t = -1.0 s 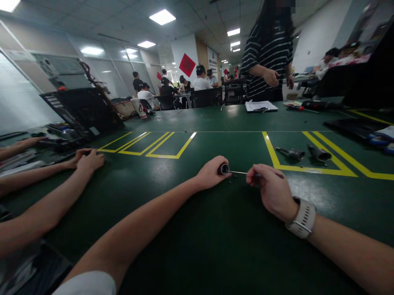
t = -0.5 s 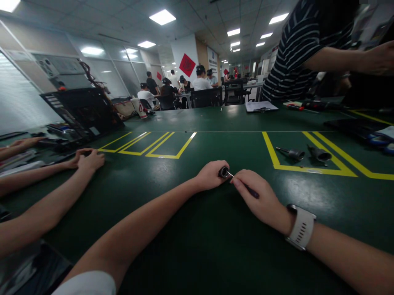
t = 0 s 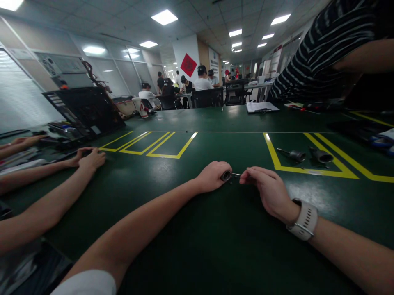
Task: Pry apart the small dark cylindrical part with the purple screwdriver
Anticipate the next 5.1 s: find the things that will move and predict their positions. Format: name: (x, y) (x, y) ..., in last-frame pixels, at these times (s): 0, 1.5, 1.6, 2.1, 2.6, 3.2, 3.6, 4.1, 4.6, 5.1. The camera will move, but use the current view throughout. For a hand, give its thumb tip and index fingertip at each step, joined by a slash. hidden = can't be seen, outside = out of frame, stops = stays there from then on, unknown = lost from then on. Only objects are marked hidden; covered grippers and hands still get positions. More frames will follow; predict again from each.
purple screwdriver: (247, 176) (248, 177) (248, 176) (246, 191) (248, 176) (249, 184) (247, 175) (248, 175) (252, 175) (258, 170)
right hand: (248, 168)/(243, 178) (248, 168)/(245, 179) (248, 167)/(245, 177) (235, 186)/(238, 197) (248, 167)/(245, 177) (239, 180)/(239, 192) (247, 166)/(243, 176) (249, 167)/(247, 177) (250, 166)/(250, 178) (251, 164)/(249, 171)

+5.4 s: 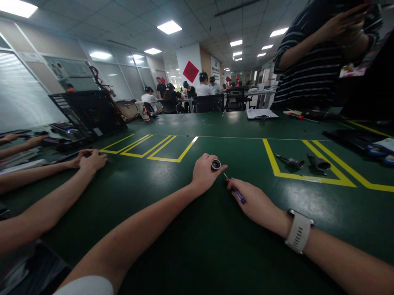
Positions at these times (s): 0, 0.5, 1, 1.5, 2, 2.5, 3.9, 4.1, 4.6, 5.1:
small dark cylindrical part: (215, 165) (208, 163) (220, 169) (221, 169) (221, 169) (222, 170) (223, 172) stops
purple screwdriver: (235, 189) (234, 201) (261, 176) (261, 176) (256, 185) (244, 187) (261, 175) (257, 176) (247, 185) (256, 183)
left hand: (226, 166)/(218, 163) (215, 165)/(212, 160) (222, 175)/(223, 162) (224, 175)/(225, 162) (222, 175)/(222, 163) (224, 176)/(225, 165) (225, 171)/(226, 166) stops
right hand: (235, 195)/(227, 191) (237, 200)/(227, 204) (253, 163)/(254, 178) (252, 164)/(255, 179) (245, 177)/(247, 190) (235, 187)/(231, 185) (254, 167)/(252, 174) (248, 170)/(245, 178) (238, 184)/(235, 185) (246, 178)/(244, 186)

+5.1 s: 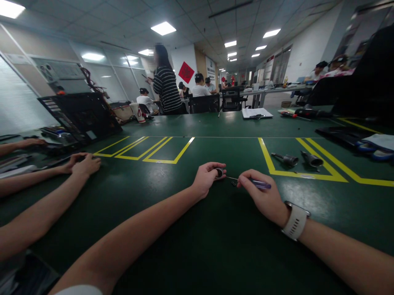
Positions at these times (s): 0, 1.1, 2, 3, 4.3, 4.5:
purple screwdriver: (250, 182) (253, 181) (240, 185) (254, 176) (242, 185) (242, 185)
right hand: (240, 177)/(239, 186) (242, 174)/(245, 188) (232, 184)/(230, 186) (245, 166)/(246, 176) (233, 183)/(230, 185) (233, 184)/(230, 185)

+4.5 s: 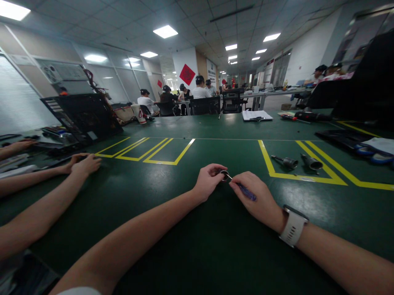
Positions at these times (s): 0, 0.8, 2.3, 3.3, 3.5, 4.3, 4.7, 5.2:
purple screwdriver: (242, 188) (242, 188) (240, 190) (239, 194) stops

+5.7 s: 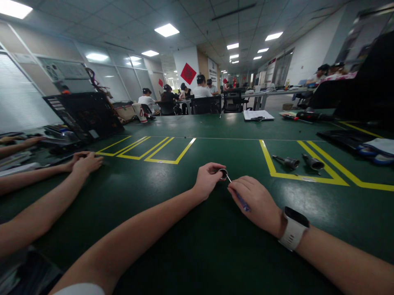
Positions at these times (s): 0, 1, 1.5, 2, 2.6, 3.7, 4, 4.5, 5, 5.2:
small dark cylindrical part: (222, 175) (223, 175) (223, 176) (208, 164) (217, 171) (221, 178) (221, 178) (221, 178) (223, 180) (222, 181)
purple screwdriver: (238, 194) (238, 195) (237, 195) (244, 182) (241, 176) (245, 180) (247, 186) (244, 180) (248, 184) (245, 183)
left hand: (225, 172)/(225, 168) (225, 173)/(225, 169) (226, 173)/(226, 169) (210, 170)/(211, 157) (226, 177)/(220, 169) (230, 182)/(225, 181) (224, 179)/(223, 180) (228, 180)/(224, 181) (224, 181)/(225, 182) (224, 182)/(225, 183)
right hand: (231, 191)/(227, 190) (231, 191)/(227, 192) (232, 191)/(227, 191) (235, 181)/(233, 184) (243, 175)/(235, 176) (244, 177)/(239, 181) (239, 183)/(234, 189) (242, 178)/(236, 182) (239, 181)/(236, 188) (242, 180)/(237, 186)

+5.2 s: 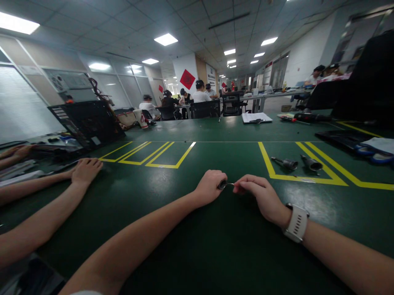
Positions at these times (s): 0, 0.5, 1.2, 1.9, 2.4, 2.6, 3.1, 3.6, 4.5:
purple screwdriver: (243, 185) (243, 184) (249, 184) (246, 193) (242, 183) (245, 184) (244, 186) (249, 182) (250, 189)
right hand: (240, 182)/(236, 189) (242, 181)/(238, 185) (245, 177)/(241, 187) (236, 188)/(236, 199) (243, 176)/(238, 183) (242, 177)/(239, 186) (242, 177)/(240, 187) (251, 170)/(251, 182) (242, 180)/(241, 194)

